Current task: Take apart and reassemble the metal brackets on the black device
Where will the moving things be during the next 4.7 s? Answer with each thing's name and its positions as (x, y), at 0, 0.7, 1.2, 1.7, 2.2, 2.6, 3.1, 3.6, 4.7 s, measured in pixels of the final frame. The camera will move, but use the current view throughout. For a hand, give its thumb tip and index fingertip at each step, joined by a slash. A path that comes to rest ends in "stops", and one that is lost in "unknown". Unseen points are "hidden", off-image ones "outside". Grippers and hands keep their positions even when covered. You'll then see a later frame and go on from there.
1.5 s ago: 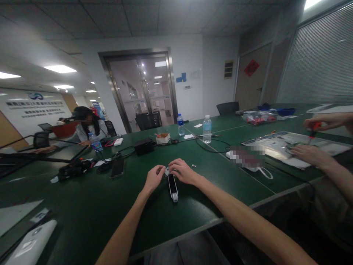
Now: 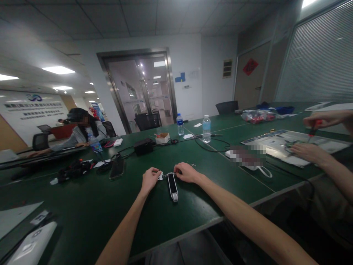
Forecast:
small silver metal bracket: (161, 177) (163, 176) (165, 175) (166, 175) stops
left hand: (161, 172)/(159, 172) (164, 172)/(163, 173) (164, 172)/(165, 173) stops

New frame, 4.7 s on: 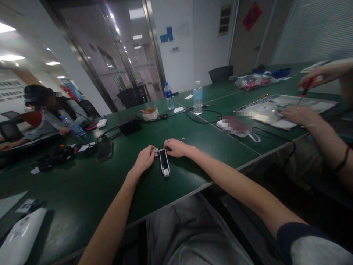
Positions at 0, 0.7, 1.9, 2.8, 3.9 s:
right hand: (167, 152)/(165, 151) (167, 152)/(165, 151) (167, 152)/(165, 152) (168, 152)/(166, 152) (187, 139)/(184, 138)

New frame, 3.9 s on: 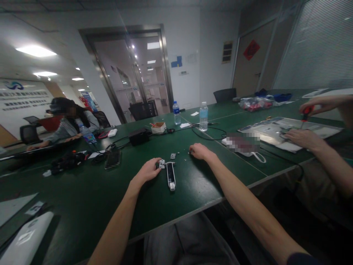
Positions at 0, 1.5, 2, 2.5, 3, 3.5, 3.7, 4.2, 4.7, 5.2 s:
right hand: (193, 153)/(190, 152) (187, 157)/(188, 158) (186, 158)/(188, 159) (185, 160)/(186, 160) (182, 160)/(181, 159) (178, 162)/(177, 162) (178, 163)/(177, 163) stops

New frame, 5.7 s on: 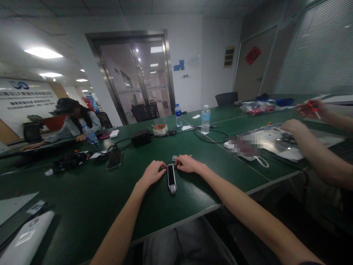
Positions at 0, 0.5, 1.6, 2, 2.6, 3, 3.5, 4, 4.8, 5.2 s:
right hand: (179, 166)/(177, 167) (179, 167)/(176, 166) (171, 164)/(169, 164) (176, 163)/(175, 164) (177, 165)/(174, 165) (176, 165)/(175, 165) (177, 165)/(174, 166) (177, 166)/(175, 166) stops

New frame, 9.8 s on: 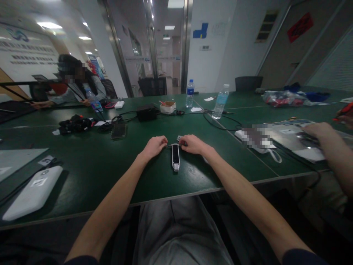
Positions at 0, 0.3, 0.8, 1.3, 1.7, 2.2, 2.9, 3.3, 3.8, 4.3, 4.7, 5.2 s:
left hand: (166, 144)/(167, 144) (166, 146)/(167, 144) (167, 147)/(168, 145) (161, 147)/(166, 148) (163, 148)/(163, 149) (166, 149)/(166, 149) (163, 151)/(164, 151) (163, 152)/(162, 152) (167, 147)/(167, 146) (168, 147)/(169, 146) stops

